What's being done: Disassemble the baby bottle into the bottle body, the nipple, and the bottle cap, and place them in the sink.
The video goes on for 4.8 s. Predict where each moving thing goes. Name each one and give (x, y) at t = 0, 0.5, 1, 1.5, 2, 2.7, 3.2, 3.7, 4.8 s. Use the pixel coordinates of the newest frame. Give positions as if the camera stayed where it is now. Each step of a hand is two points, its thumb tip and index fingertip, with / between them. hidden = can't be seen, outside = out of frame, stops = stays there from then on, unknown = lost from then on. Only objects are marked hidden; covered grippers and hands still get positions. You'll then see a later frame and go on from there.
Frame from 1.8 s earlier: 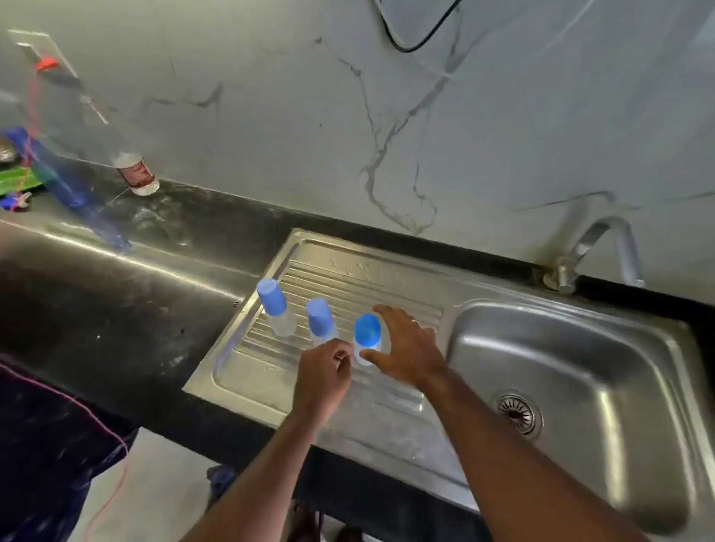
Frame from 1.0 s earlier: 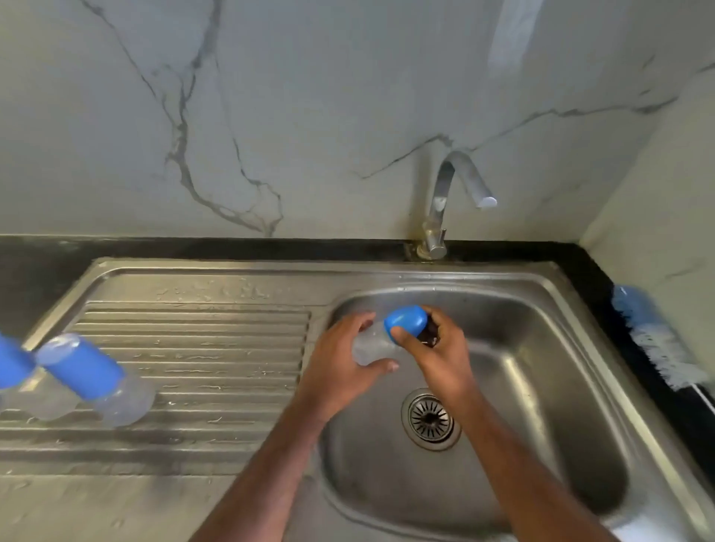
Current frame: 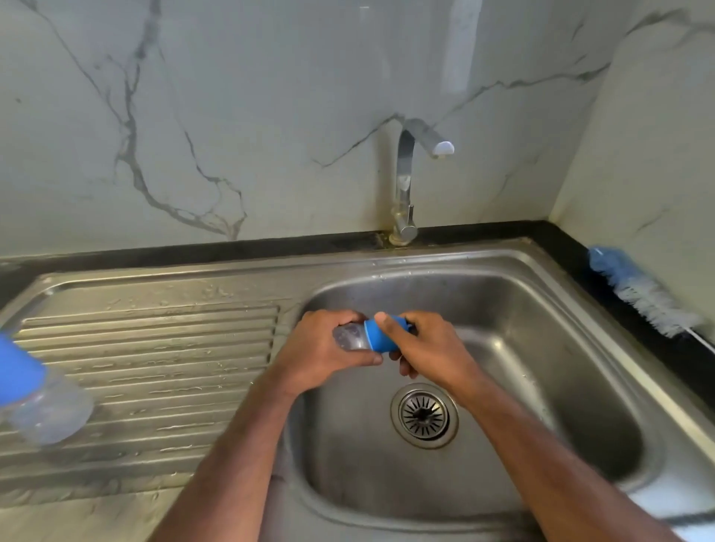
slim clear baby bottle body: (346, 336) (336, 324) (346, 341) (324, 332) (324, 323) (320, 331) (363, 334) (399, 339) (381, 320)
dark blue domed bottle cap: (388, 333) (380, 319) (394, 339) (398, 328) (393, 312) (363, 356) (444, 348) (479, 357) (488, 371)
bright blue screw ring: hidden hidden hidden (356, 328) (329, 286) (328, 298) (373, 308) (407, 311) (414, 313)
clear bottle nipple: hidden hidden hidden (372, 326) (332, 267) (334, 280) (382, 292) (415, 297) (434, 308)
left hand: (386, 359)/(373, 331) (374, 344)/(366, 320) (384, 368)/(376, 340) (360, 354)/(353, 333) (350, 308)/(332, 291) (348, 312)/(329, 298) (388, 328)/(374, 307) (422, 329)/(404, 312) (405, 348)/(396, 312)
right hand: (379, 311)/(386, 333) (374, 330)/(372, 308) (369, 339)/(374, 341) (385, 352)/(377, 309) (384, 326)/(395, 291) (365, 373)/(364, 346) (447, 366)/(444, 343) (481, 366)/(480, 353) (402, 312)/(406, 310)

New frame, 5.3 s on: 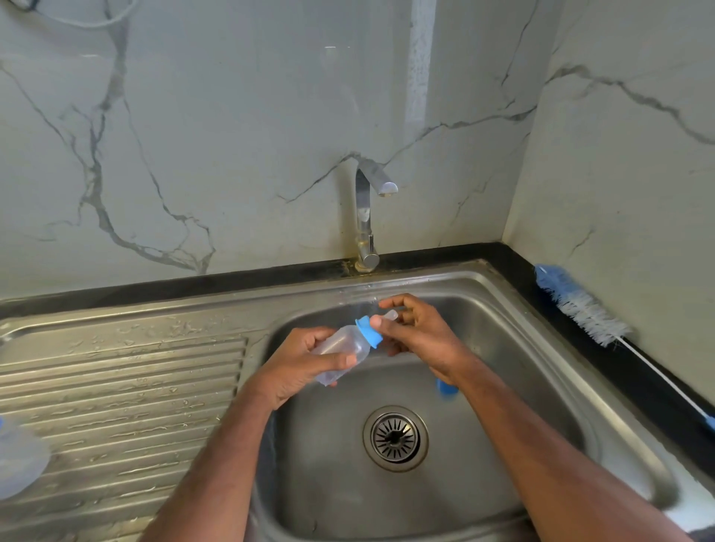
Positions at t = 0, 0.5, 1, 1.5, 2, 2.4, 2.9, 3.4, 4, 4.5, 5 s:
slim clear baby bottle body: (338, 353) (335, 356) (331, 351) (333, 326) (319, 382) (324, 389) stops
bright blue screw ring: (369, 331) (366, 335) (365, 338) (377, 319) (363, 369) (366, 370) (365, 370) (364, 355) (348, 332) (348, 335) (353, 343)
clear bottle nipple: (387, 318) (384, 325) (382, 330) (395, 317) (379, 357) (381, 358) (381, 358) (382, 348) (366, 330) (364, 333) (366, 344)
left hand: (358, 359)/(357, 347) (358, 364)/(352, 351) (355, 366)/(342, 337) (320, 331)/(319, 318) (319, 385)/(321, 336) (321, 395)/(323, 360) (319, 397)/(320, 364) (329, 379)/(326, 325) (351, 350)/(349, 318) (352, 346)/(352, 323) (354, 353)/(357, 331)
right hand: (371, 324)/(378, 303) (368, 336)/(379, 311) (369, 339)/(366, 325) (382, 341)/(375, 310) (368, 380)/(359, 357) (369, 380)/(362, 358) (370, 381)/(362, 358) (367, 365)/(364, 342) (359, 341)/(354, 322) (359, 337)/(356, 326) (365, 346)/(363, 340)

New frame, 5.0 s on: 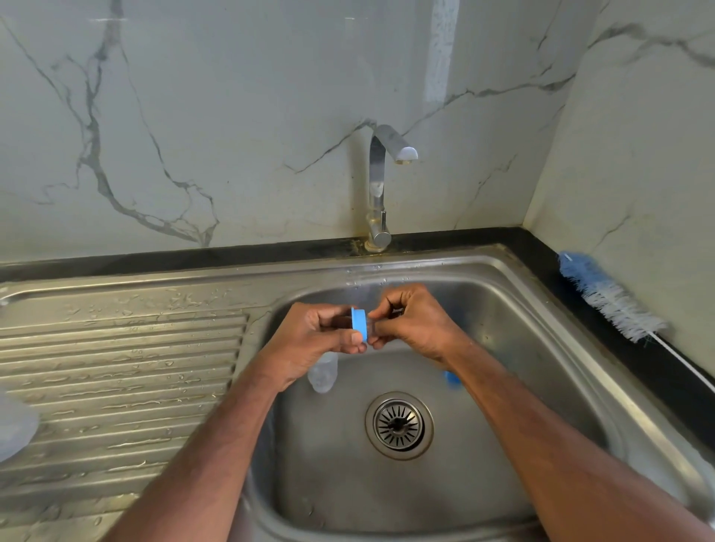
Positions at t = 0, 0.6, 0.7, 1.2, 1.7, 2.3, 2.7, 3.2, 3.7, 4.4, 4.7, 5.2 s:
bright blue screw ring: (360, 324) (362, 325) (360, 324) (368, 318) (366, 311) (381, 304) (412, 360) (418, 373) stops
clear bottle nipple: (373, 326) (374, 327) (371, 326) (357, 317) (355, 310) (358, 318) (368, 318) (365, 332) (364, 331) (374, 371) stops
left hand: (361, 335)/(365, 312) (362, 341)/(367, 315) (361, 341)/(365, 315) (366, 338)/(368, 307) (367, 329)/(363, 293) (364, 336)/(353, 317) (373, 329)/(370, 320) (368, 349)/(365, 326) (366, 347)/(363, 330) (329, 342)/(325, 332) (333, 343)/(329, 333) (329, 316)/(327, 320)
right hand: (372, 329)/(371, 323) (373, 335)/(372, 327) (371, 333)/(369, 324) (377, 324)/(379, 310) (375, 317)/(372, 310) (383, 310)/(389, 297) (418, 361)/(412, 333) (417, 375)/(418, 348) (365, 335)/(359, 317) (379, 365)/(368, 351) (373, 368)/(364, 352) (357, 333)/(357, 332)

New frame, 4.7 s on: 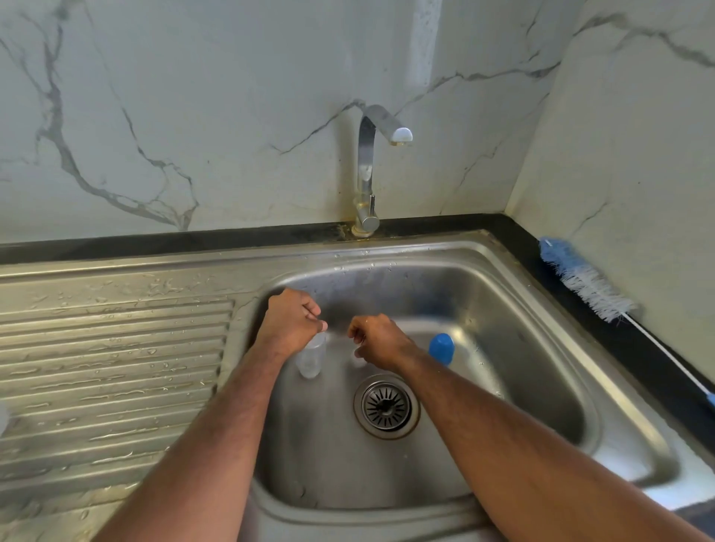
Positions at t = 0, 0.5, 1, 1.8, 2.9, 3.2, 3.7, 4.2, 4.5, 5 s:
wide clear baby bottle body: (3, 419) (3, 419) (3, 419) outside (333, 322) (331, 328) (330, 340) (339, 344) (346, 334) (346, 333)
light blue cylindrical bottle cap: hidden outside outside outside (383, 312) (383, 323) (388, 332) (410, 329) (438, 336) (462, 367)
light blue screw ring: hidden outside outside outside (358, 319) (357, 329) (359, 340) (369, 344) (373, 333) (371, 325)
clear bottle nipple: hidden hidden hidden hidden hidden hidden hidden (384, 338) (391, 328) (388, 315)
left hand: (322, 328)/(317, 318) (319, 301)/(317, 304) (149, 372)/(145, 382) outside (359, 336)/(352, 316) (360, 346)/(350, 331) (362, 353)/(358, 344) (367, 357)/(360, 347) (374, 350)/(371, 328) (373, 342)/(369, 320)
right hand: (361, 353)/(352, 337) (347, 317)/(347, 316) (212, 331)/(210, 333) outside (371, 304)/(375, 311) (373, 318)/(372, 322) (395, 355)/(379, 317) (419, 346)/(405, 315) (446, 340)/(432, 319) (469, 367)/(462, 352)

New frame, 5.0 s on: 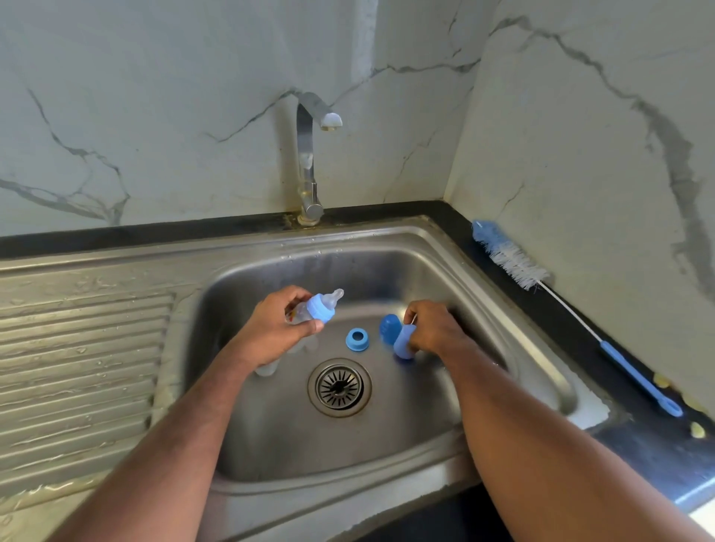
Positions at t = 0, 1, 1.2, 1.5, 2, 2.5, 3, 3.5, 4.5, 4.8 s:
wide clear baby bottle body: (297, 320) (298, 320) (298, 308) (307, 309) (301, 311) (292, 327) (295, 322) (295, 303) (264, 391) (264, 394)
light blue cylindrical bottle cap: (407, 341) (413, 369) stops
light blue screw ring: (320, 308) (322, 306) (325, 298) (332, 305) (330, 307) (323, 305) (326, 301) (332, 295) (320, 342) (320, 345)
clear bottle nipple: (334, 297) (336, 294) (340, 289) (352, 299) (347, 301) (342, 298) (343, 291) (352, 292) (336, 329) (336, 332)
left hand: (321, 324)/(316, 303) (323, 322)/(321, 300) (324, 317)/(324, 290) (334, 329)/(332, 295) (330, 321)/(324, 303) (319, 312)/(314, 306) (312, 323)/(303, 297) (303, 324)/(293, 294) (266, 414)/(270, 353) (265, 418)/(270, 356)
right hand: (414, 342)/(407, 328) (405, 365)/(403, 329) (362, 308)/(366, 292) (326, 303)/(329, 299) (319, 308)/(318, 302) (324, 324)/(310, 272) (334, 321)/(318, 286) (331, 310)/(328, 288) (324, 358)/(314, 334) (326, 360)/(315, 337)

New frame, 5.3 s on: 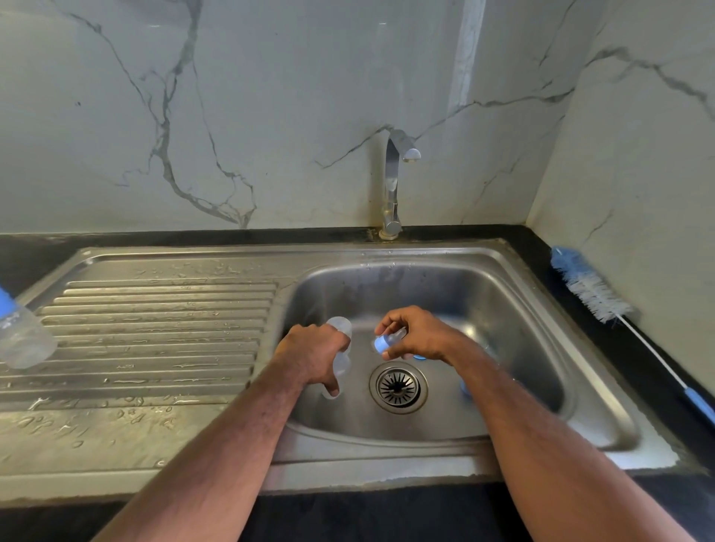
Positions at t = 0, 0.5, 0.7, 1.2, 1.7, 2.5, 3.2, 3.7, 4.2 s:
light blue screw ring: (381, 344) (381, 342) (381, 316) (371, 293) (373, 293) (373, 300) (374, 298) (376, 297) (381, 305)
clear bottle nipple: (397, 336) (396, 336) (396, 316) (389, 296) (391, 294) (391, 302) (367, 301) (367, 296) (369, 307)
left hand: (338, 394)/(344, 346) (352, 385)/(349, 338) (382, 345)/(376, 304) (373, 314)/(374, 283) (375, 303)/(378, 283) (375, 307)/(379, 293) (378, 308)/(375, 288) (379, 311)/(378, 287) (377, 323)/(374, 306)
right hand: (385, 358)/(379, 337) (383, 357)/(379, 335) (378, 330)/(383, 314) (385, 302)/(384, 285) (387, 299)/(386, 286) (389, 318)/(385, 300) (388, 303)/(384, 293) (389, 298)/(385, 293) (386, 307)/(392, 291)

